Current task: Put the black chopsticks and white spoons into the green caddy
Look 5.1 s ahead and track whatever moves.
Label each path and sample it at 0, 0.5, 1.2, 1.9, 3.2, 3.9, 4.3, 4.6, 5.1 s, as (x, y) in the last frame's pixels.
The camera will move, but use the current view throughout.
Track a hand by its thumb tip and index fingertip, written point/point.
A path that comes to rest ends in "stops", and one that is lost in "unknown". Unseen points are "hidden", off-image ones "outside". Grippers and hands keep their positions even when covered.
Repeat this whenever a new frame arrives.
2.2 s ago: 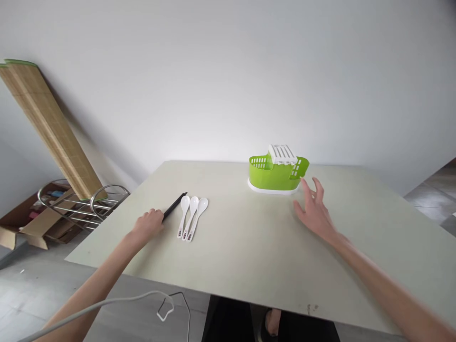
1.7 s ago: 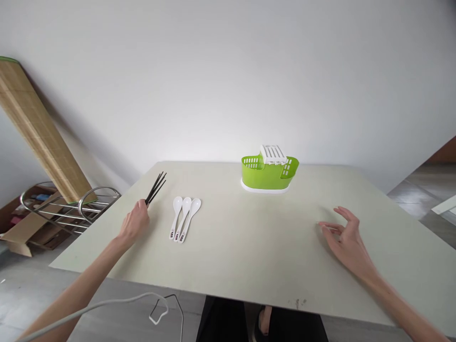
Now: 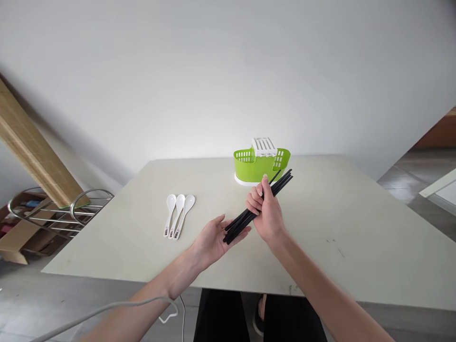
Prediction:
pair of black chopsticks: (257, 207) (259, 205) (239, 213) (230, 222) stops
pair of black chopsticks: (257, 207) (259, 205) (239, 213) (230, 222) stops
pair of black chopsticks: (257, 207) (259, 205) (239, 213) (230, 222) stops
white spoon: (184, 215) (184, 215) (184, 215) (184, 215) (187, 209) (202, 202) (256, 211) (264, 213) (268, 217)
white spoon: (177, 214) (177, 214) (177, 214) (177, 214) (181, 208) (202, 202) (256, 211) (263, 213) (265, 217)
white spoon: (170, 214) (170, 214) (170, 214) (170, 214) (172, 206) (201, 202) (255, 211) (261, 213) (263, 216)
left hand: (227, 216)/(242, 221) (232, 219)/(242, 219) (237, 229)/(229, 248) (231, 236)/(223, 245) (189, 217)/(172, 222) (203, 208)/(201, 220) (261, 215)/(261, 235) (267, 213)/(262, 235) (266, 213)/(268, 234)
right hand: (269, 171)/(263, 197) (259, 175)/(262, 205) (231, 192)/(237, 208) (231, 204)/(234, 201) (281, 217)/(280, 208) (268, 219)/(264, 220) (253, 206)/(254, 221) (259, 207)/(264, 222) (263, 207)/(270, 224)

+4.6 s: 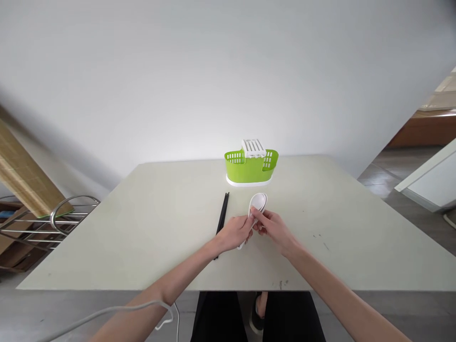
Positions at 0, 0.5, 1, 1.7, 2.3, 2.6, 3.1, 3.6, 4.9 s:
white spoon: (255, 214) (259, 217) (273, 221) (279, 219) (282, 221) (282, 222) (279, 223) (280, 220) (281, 218)
white spoon: (254, 214) (257, 217) (271, 224) (275, 221) (276, 222) (276, 223) (272, 224) (268, 225) (268, 225)
left hand: (257, 213)/(254, 235) (257, 213)/(260, 234) (247, 211)/(247, 227) unknown
right hand: (250, 208)/(255, 223) (253, 208)/(261, 224) (264, 213)/(274, 228) (270, 213)/(280, 227) (271, 213)/(283, 226) (272, 213)/(281, 222) (270, 212)/(279, 222) (277, 215)/(282, 215) (285, 224)/(280, 220)

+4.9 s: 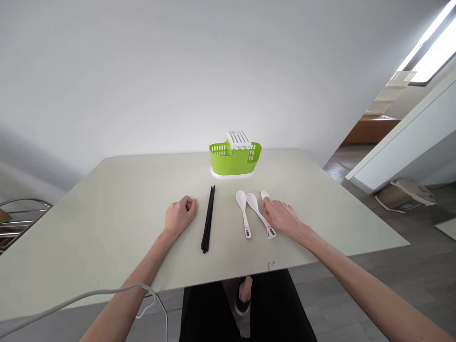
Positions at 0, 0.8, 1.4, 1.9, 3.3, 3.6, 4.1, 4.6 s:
pair of black chopsticks: (208, 219) (208, 219) (208, 219) (208, 219) (200, 218) (198, 211) (221, 175) (224, 183)
white spoon: (266, 207) (273, 212) stops
left hand: (194, 202)/(191, 209) (194, 202)/(190, 210) (196, 204)/(192, 213) (196, 201)/(192, 210) (204, 210)/(196, 219) (203, 201)/(190, 215) (225, 175)/(218, 193) (225, 176)/(222, 193)
right hand: (271, 212)/(265, 209) (273, 212)/(269, 206) (282, 201)/(283, 196) (263, 175)/(261, 165) (288, 205)/(280, 190) (276, 209)/(267, 209) (235, 206)/(224, 223) (249, 205)/(235, 221)

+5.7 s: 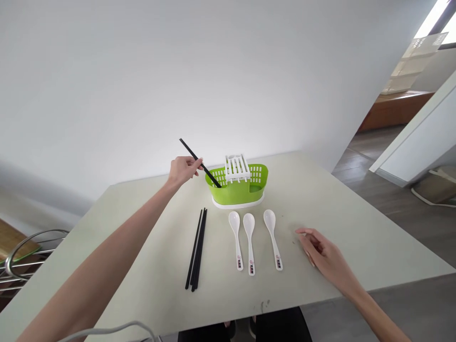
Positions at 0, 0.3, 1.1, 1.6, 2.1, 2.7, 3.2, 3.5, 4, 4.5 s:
pair of black chopsticks: (200, 163) (209, 166) stops
pair of black chopsticks: (199, 250) (199, 250) (199, 250) (194, 251) (187, 251) (178, 241) (141, 218) (194, 239) (189, 242) (193, 248)
left hand: (204, 160)/(201, 170) (212, 164)/(207, 173) (198, 209)/(193, 213) (197, 238)/(193, 241) (190, 238)/(187, 245) (175, 243)/(174, 251) (145, 219)/(149, 220) (195, 233)/(199, 238) (188, 238)/(190, 245) (198, 252)/(200, 260)
right hand: (300, 236)/(296, 235) (301, 235)/(295, 234) (300, 235)/(297, 236) (300, 236)/(298, 237) (300, 236)/(298, 237) (300, 237)/(298, 238) (281, 242)/(277, 243) (221, 272)/(205, 270) (222, 273)/(210, 280) (219, 278)/(208, 287)

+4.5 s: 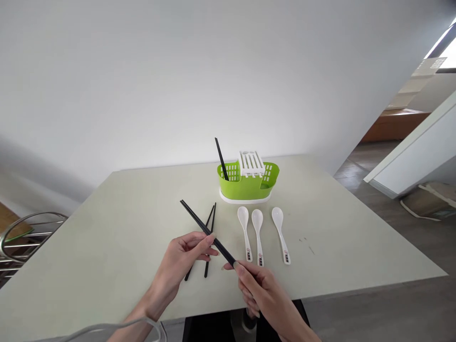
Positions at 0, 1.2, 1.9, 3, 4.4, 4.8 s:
pair of black chopsticks: (209, 235) (208, 153) (218, 159) stops
pair of black chopsticks: (209, 228) (209, 228) (209, 228) (198, 221) (196, 183) (208, 156)
left hand: (216, 237)/(215, 246) (214, 150)/(205, 156) (227, 162)/(215, 166) (185, 228)/(189, 233) (181, 172)/(181, 176) (202, 148)/(197, 153)
right hand: (237, 263)/(221, 273) (306, 240)/(299, 236) (305, 240)/(298, 237) (305, 241)/(299, 239) (285, 259)/(269, 250) (318, 234)/(310, 232)

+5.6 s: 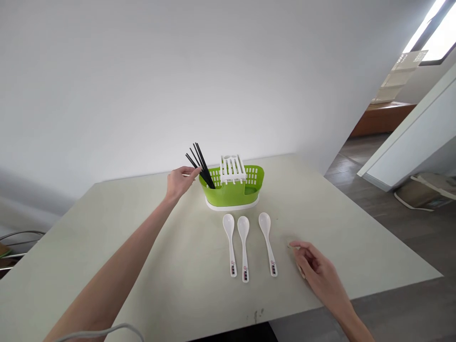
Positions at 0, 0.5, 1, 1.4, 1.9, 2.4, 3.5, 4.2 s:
white spoon: (268, 242) (267, 240) (262, 223) (202, 167) (198, 174) (195, 180) stops
white spoon: (244, 246) (244, 246) (244, 246) (244, 246) (244, 246) (244, 246) (248, 249) (191, 172)
left hand: (201, 168)/(196, 173) (178, 213)/(182, 222) (179, 218)/(183, 227) (179, 219)/(184, 228) (180, 220)/(184, 229) (181, 220)/(185, 230) stops
right hand: (294, 249)/(289, 246) (269, 223)/(271, 221) (261, 196)/(263, 198) (203, 149)/(205, 151) (201, 178)/(199, 178) (198, 188)/(198, 181) (242, 222)/(250, 228) (204, 149)/(202, 147)

